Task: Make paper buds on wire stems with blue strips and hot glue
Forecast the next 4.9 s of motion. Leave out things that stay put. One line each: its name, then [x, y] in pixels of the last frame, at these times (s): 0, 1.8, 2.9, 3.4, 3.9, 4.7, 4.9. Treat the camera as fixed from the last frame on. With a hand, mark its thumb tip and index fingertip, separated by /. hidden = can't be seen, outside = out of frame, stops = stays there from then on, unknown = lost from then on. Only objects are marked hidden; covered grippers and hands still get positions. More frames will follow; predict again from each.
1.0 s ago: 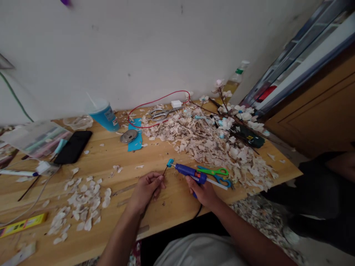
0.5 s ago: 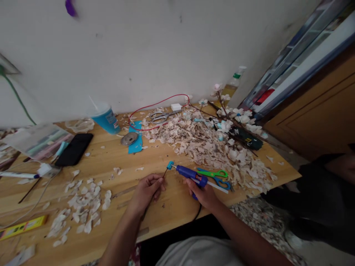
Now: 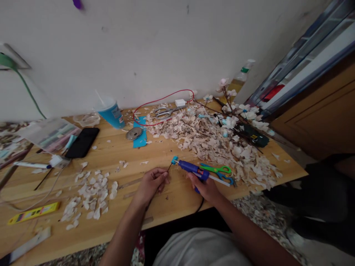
blue hot glue gun: [194, 170] hidden [194, 174] hidden hidden [170, 165] [170, 165]
wire stem with blue paper bud: [170, 166] [170, 166] [170, 166] [169, 166] [135, 168] [104, 195] [79, 194]
left hand: [169, 173]/[168, 176] [171, 173]/[169, 173] [171, 174]/[168, 175] [170, 172]/[168, 176] [137, 178]/[140, 178] [107, 210]/[110, 207] [86, 205]/[87, 205]

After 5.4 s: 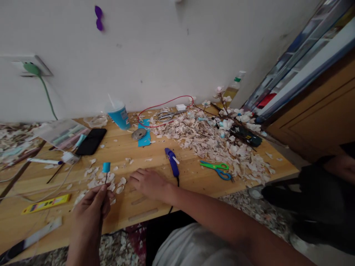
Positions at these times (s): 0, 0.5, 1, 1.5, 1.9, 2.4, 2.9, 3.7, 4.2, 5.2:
wire stem with blue paper bud: [106, 177] [111, 176] [135, 169] [152, 169] [178, 174] [182, 176] [181, 174] [148, 155] [150, 148] [162, 162]
small white petal: hidden hidden hidden [185, 189] [189, 180] [189, 176] [189, 175] [153, 154] [157, 149] [169, 163]
left hand: [109, 185]/[110, 185] [113, 185]/[114, 185] [139, 176]/[136, 177] [153, 181]/[150, 184] [181, 187]/[174, 190] [181, 188]/[177, 190] [181, 188]/[178, 189] [144, 162]/[143, 161] [146, 157]/[146, 154] [159, 175]/[157, 170]
right hand: [133, 185]/[131, 183] [143, 191]/[143, 190] [148, 197]/[148, 195] [192, 192]/[192, 192] [201, 181]/[200, 184] [201, 177]/[201, 176] [198, 175]/[199, 175] [186, 170]/[186, 165] [189, 164]/[190, 154] [178, 165]/[172, 160]

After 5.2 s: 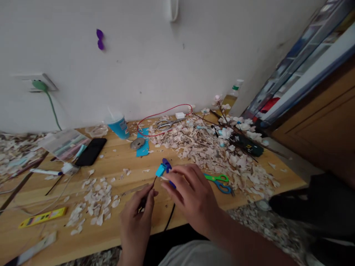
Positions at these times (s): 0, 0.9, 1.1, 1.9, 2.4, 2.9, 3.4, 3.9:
blue hot glue gun: [169, 169] [169, 169] [169, 169] [169, 169] [170, 171] [184, 193] [182, 195] [177, 189]
wire stem with blue paper bud: [156, 178] [157, 185] [160, 186] [139, 183] [143, 174] [147, 177] [151, 177] [156, 177]
small white petal: [164, 178] [168, 189] [170, 190] [154, 177] stops
left hand: [152, 193]/[152, 186] [151, 198]/[152, 189] [154, 199]/[155, 190] [136, 194]/[135, 187] [138, 184]/[140, 181] [137, 188]/[142, 183] [145, 189]/[146, 181] [148, 188]/[151, 179]
right hand: [170, 185]/[163, 180] [172, 185]/[167, 167] [172, 185]/[165, 175] [192, 180]/[185, 176] [168, 178]/[169, 172] [179, 198]/[179, 196] [177, 199]/[179, 198] [174, 194]/[175, 193]

